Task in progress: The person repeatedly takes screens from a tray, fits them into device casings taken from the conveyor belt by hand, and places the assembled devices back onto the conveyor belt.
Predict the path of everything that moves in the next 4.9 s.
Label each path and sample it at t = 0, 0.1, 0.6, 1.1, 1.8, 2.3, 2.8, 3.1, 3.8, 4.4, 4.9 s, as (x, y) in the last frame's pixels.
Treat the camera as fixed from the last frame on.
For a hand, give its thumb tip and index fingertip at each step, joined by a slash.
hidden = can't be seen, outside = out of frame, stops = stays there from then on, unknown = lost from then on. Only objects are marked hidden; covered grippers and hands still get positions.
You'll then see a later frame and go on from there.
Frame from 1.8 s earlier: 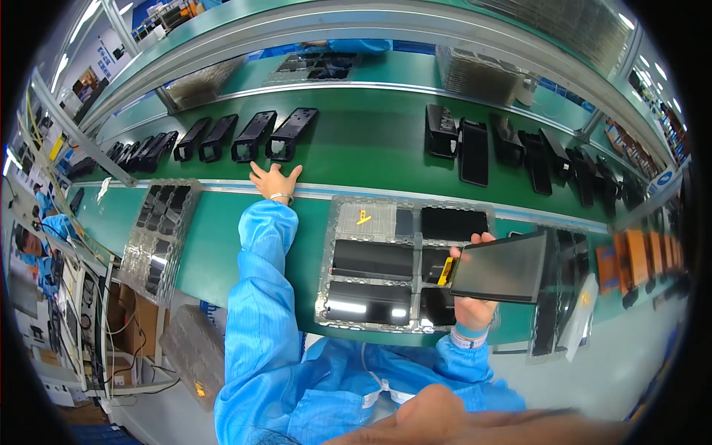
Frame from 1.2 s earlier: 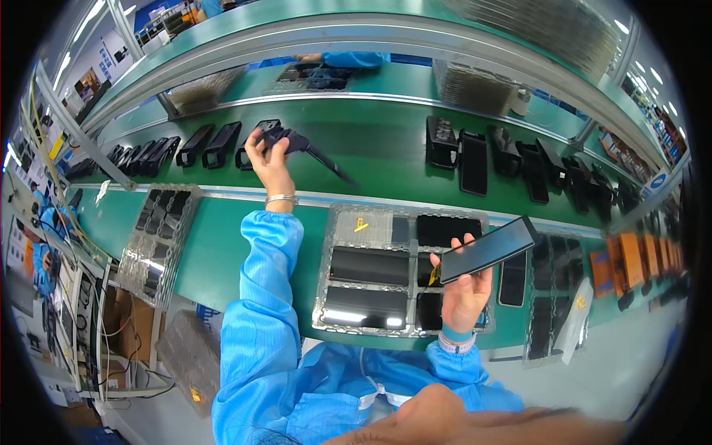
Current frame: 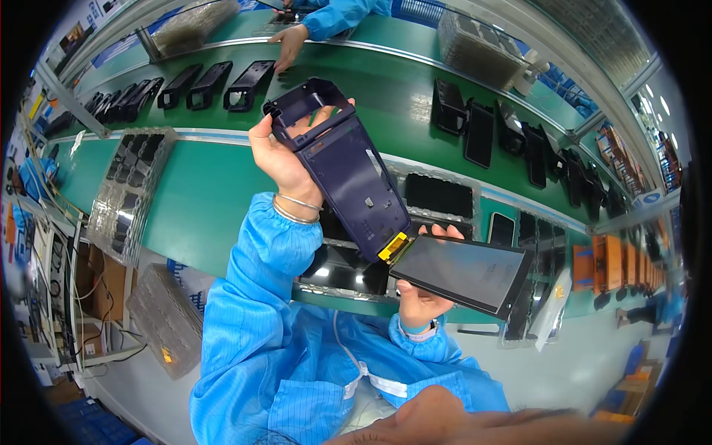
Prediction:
black screen with yellow flex cable: (459, 274) (455, 269) (370, 204) (367, 199) hidden hidden (422, 113) (431, 108) stops
dark purple device casing: (339, 167) (338, 168) (330, 168) (353, 167) (462, 180) (480, 182) (418, 107) (431, 104) stops
black screen with yellow flex cable: (345, 270) (345, 270) (345, 270) (345, 270) (345, 270) (345, 270) (345, 270) (345, 264) (393, 244) (435, 205) (483, 213)
left hand: (261, 114)/(316, 86) (261, 116)/(316, 85) (276, 138)/(332, 90) (312, 135)/(366, 125) (407, 213)/(387, 156) (413, 268)/(416, 248) (373, 132)/(372, 131) (376, 116)/(366, 116) (365, 181)/(365, 180) (390, 225)/(395, 217) (384, 236)/(377, 237)
right hand: (393, 280)/(456, 237) (388, 278)/(444, 234) (371, 261)/(389, 225) (371, 262)/(389, 226) (413, 260)/(392, 216) (432, 236)/(430, 197) (354, 289)/(348, 251) (356, 286)/(350, 244) (417, 237)/(371, 232) (442, 232)/(410, 214) (486, 234)/(468, 205)

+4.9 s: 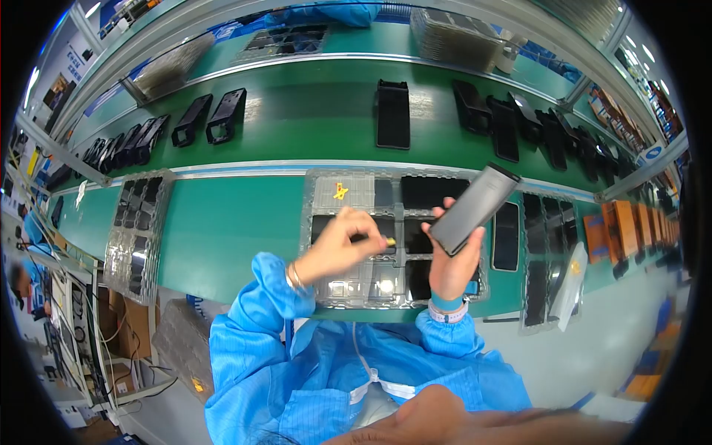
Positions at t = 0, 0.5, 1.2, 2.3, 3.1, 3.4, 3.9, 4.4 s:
black screen with yellow flex cable: (474, 209) (463, 204) (477, 226) (433, 217) (413, 241) (380, 231) (339, 220) (345, 214)
dark purple device casing: (226, 116) (226, 116) (225, 136) (304, 184) (303, 190) (302, 194) (302, 190) (326, 182)
left hand: (381, 246)/(375, 247) (280, 137)/(252, 137) (206, 123)/(195, 123) (250, 143)/(288, 118) (247, 160)/(281, 127) (251, 165)/(291, 127) (268, 175)/(311, 133) (372, 204)/(328, 156)
right hand: (483, 227)/(462, 200) (448, 241)/(456, 200) (479, 278)/(468, 209) (405, 256)/(436, 207) (376, 275)/(407, 233) (367, 270)/(395, 229) (364, 270)/(372, 236) (367, 267)/(374, 235)

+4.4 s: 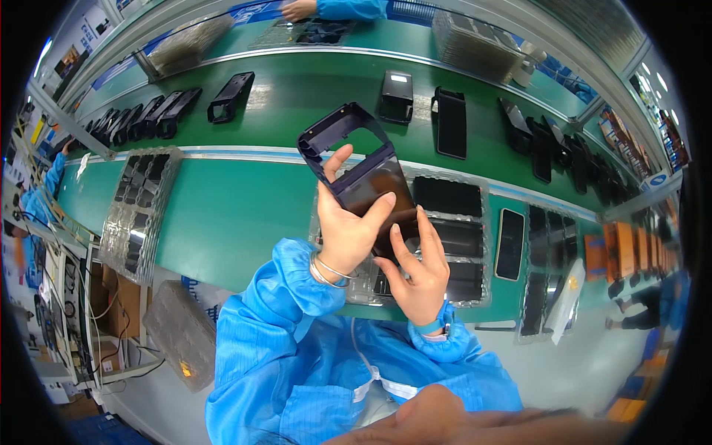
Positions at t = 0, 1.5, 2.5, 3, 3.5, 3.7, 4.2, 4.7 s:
black screen with yellow flex cable: (380, 206) (396, 146) (395, 106) stops
dark purple device casing: (358, 172) (404, 134) (393, 102) stops
black screen with yellow flex cable: (337, 235) (337, 235) (403, 256) (439, 224) (445, 215) (451, 216) (488, 212) (451, 207)
left hand: (394, 200)/(353, 147) (363, 174)/(365, 170) (368, 197)/(367, 193) (351, 178)/(345, 170) (415, 260)/(415, 244) (414, 261)/(410, 247) (356, 181)/(345, 181) (229, 122)/(201, 118)
right hand: (379, 263)/(391, 231) (389, 234)/(411, 185) (413, 238)/(378, 255) (454, 221)/(411, 209) (451, 225)/(411, 210) (454, 227)/(414, 210) (503, 228)/(477, 196) (443, 249)/(459, 200)

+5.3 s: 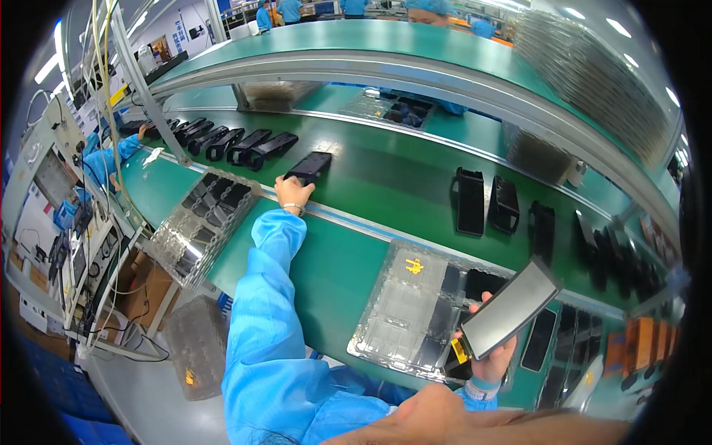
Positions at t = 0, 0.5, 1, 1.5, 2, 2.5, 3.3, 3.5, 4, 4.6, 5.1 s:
black screen with yellow flex cable: (510, 308) (502, 308) (490, 319) (483, 342) (434, 303) (425, 299) (442, 303) (457, 297) (463, 273) (466, 253) (442, 195)
dark purple device casing: (308, 169) (381, 248) (413, 275) (411, 273) (411, 272) (410, 276) (442, 276) (462, 273) (506, 288) (474, 245) (442, 191)
left hand: (312, 187)/(298, 187) (319, 199)/(345, 181) (361, 212)/(408, 205) (350, 219)/(398, 208) (364, 235)/(410, 212) (370, 237)/(415, 214) (449, 294)/(435, 246) (451, 303)/(434, 246) (462, 338)/(468, 309) (427, 274)/(430, 271) (427, 200)/(419, 201)
right hand: (498, 349)/(504, 297) (476, 335)/(495, 300) (442, 347)/(490, 308) (429, 358)/(482, 324) (414, 346)/(437, 319) (414, 347)/(434, 320) (415, 344)/(447, 309) (420, 350)/(456, 303) (501, 331)/(467, 298) (468, 312)/(473, 287) (496, 303)/(500, 269)

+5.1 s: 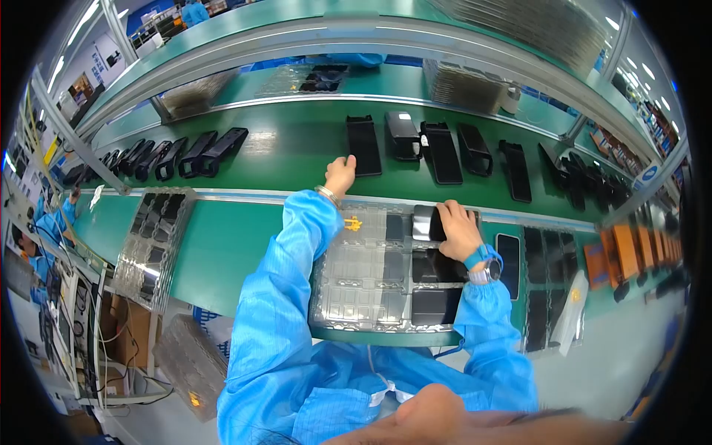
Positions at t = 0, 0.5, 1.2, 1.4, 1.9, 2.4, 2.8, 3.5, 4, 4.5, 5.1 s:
black screen with yellow flex cable: (441, 224) (412, 271) (414, 261) (426, 251) (415, 245) (460, 235) (457, 238) (443, 237) (438, 245) (439, 254) (387, 243)
dark purple device casing: (224, 151) (224, 151) (224, 151) (224, 151) (224, 151) (224, 151) (224, 151) (240, 160) (320, 216) (328, 216) (320, 216)
left hand: (352, 157)/(346, 160) (384, 223)/(385, 222) (357, 226)/(353, 223) (355, 228)/(350, 220) (413, 287)/(415, 274) (379, 243)/(374, 237) (315, 185)/(297, 172) (246, 160)/(220, 151) (275, 172)/(311, 156) (278, 178)/(312, 159) (279, 192)/(317, 157)
right hand: (447, 241)/(441, 205) (462, 236)/(416, 227) (440, 257)/(400, 253) (451, 253)/(412, 245) (432, 256)/(401, 246) (463, 248)/(453, 226) (445, 271)/(455, 229) (442, 277)/(438, 226) (402, 280)/(435, 234) (392, 281)/(435, 243) (370, 290)/(391, 252)

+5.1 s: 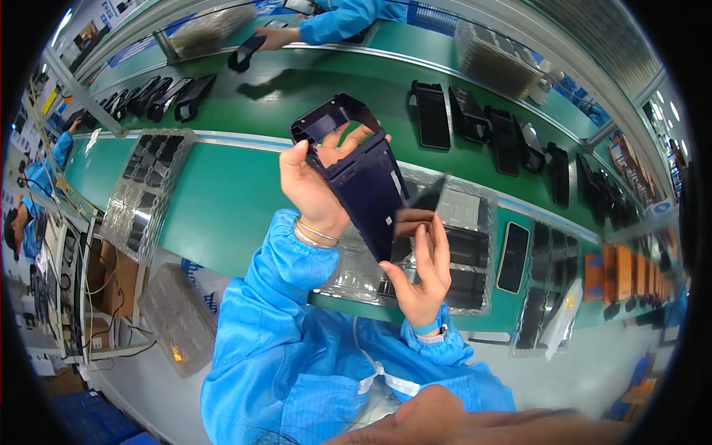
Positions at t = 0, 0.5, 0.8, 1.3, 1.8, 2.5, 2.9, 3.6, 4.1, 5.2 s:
black screen with yellow flex cable: (417, 217) (390, 209) (408, 198) (481, 213) (455, 168) (439, 145) (450, 120) stops
dark purple device casing: (358, 178) (362, 177) (376, 170) (419, 180) (481, 196) (436, 140) (447, 116) stops
black screen with yellow flex cable: (466, 247) (466, 247) (466, 247) (466, 247) (466, 247) (466, 247) (458, 241) (413, 252) (432, 227) (472, 216)
left hand: (298, 139)/(347, 105) (314, 153)/(359, 107) (358, 157)/(373, 128) (411, 203)/(393, 154) (431, 260)/(431, 234) (391, 160)/(393, 165) (406, 129)/(402, 137) (391, 201)/(392, 196) (366, 179)/(362, 173) (414, 235)/(413, 228)
right hand: (384, 264)/(415, 227) (377, 266)/(395, 227) (380, 263)/(398, 224) (378, 261)/(413, 213) (477, 243)/(424, 209) (448, 254)/(447, 219) (457, 260)/(461, 216) (439, 245)/(398, 251) (460, 232)/(419, 219) (476, 232)/(457, 210)

